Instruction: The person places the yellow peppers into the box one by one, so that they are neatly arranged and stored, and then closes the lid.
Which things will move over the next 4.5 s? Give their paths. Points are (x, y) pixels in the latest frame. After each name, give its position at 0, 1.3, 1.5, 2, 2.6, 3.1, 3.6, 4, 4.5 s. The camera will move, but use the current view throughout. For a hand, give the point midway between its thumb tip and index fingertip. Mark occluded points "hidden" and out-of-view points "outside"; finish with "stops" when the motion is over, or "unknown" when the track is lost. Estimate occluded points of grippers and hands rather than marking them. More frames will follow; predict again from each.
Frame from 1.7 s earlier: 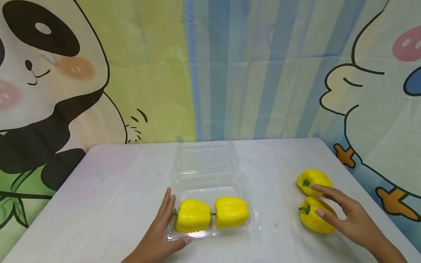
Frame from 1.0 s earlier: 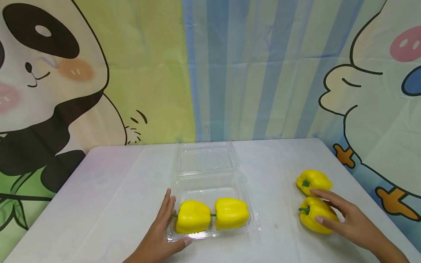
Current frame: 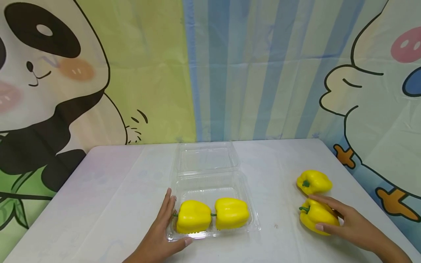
yellow bell pepper: (318, 216) (307, 206) (303, 205) (291, 203) (282, 196) (274, 189) (269, 185) (263, 184) (257, 181)
right hand: (312, 212) (299, 203) (296, 201) (281, 200) (274, 194) (269, 186) (265, 182) (258, 181) (252, 179)

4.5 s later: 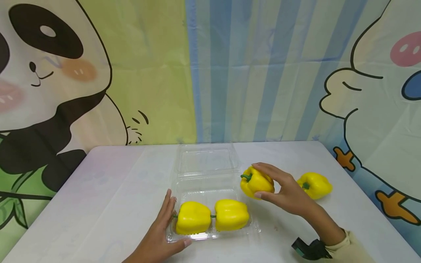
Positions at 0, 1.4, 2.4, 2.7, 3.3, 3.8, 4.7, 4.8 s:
yellow bell pepper: (257, 183) (240, 179) (232, 184) (229, 187) stops
right hand: (253, 181) (234, 177) (225, 183) stops

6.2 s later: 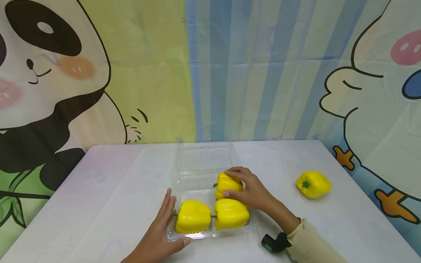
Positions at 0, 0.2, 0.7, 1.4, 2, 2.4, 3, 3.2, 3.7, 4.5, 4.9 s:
right hand: (222, 183) (223, 183) (222, 183) (222, 183) (222, 184) (221, 185) (221, 185) (221, 184) (223, 184) (227, 180) (232, 178)

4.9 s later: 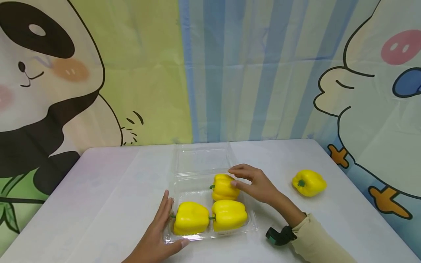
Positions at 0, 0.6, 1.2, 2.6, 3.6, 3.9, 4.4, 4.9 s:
right hand: (228, 178) (248, 177) (265, 176) (311, 163) (311, 172) (310, 176) stops

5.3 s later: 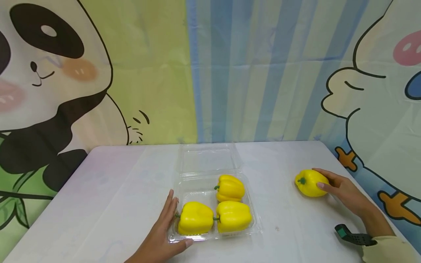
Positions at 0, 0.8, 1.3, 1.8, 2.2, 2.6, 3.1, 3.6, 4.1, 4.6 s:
yellow bell pepper: (312, 183) (296, 172) (286, 169) (279, 165) (270, 165) (263, 164) (254, 163) (240, 166) (227, 169) (216, 172)
right hand: (315, 176) (298, 167) (288, 164) (281, 159) (272, 159) (265, 159) (255, 157) (239, 159) (229, 162) (218, 165)

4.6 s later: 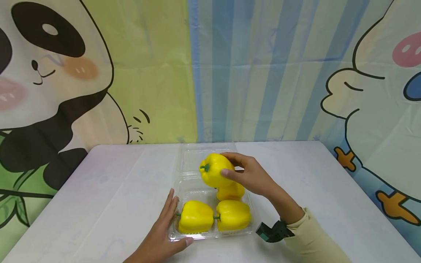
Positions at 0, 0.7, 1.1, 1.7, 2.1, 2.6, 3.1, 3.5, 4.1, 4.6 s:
yellow bell pepper: (217, 171) (205, 176) (198, 184) (195, 186) (196, 185) stops
right hand: (218, 164) (205, 171) (197, 178) (192, 181) (192, 180) (192, 180) (193, 179) (194, 180) stops

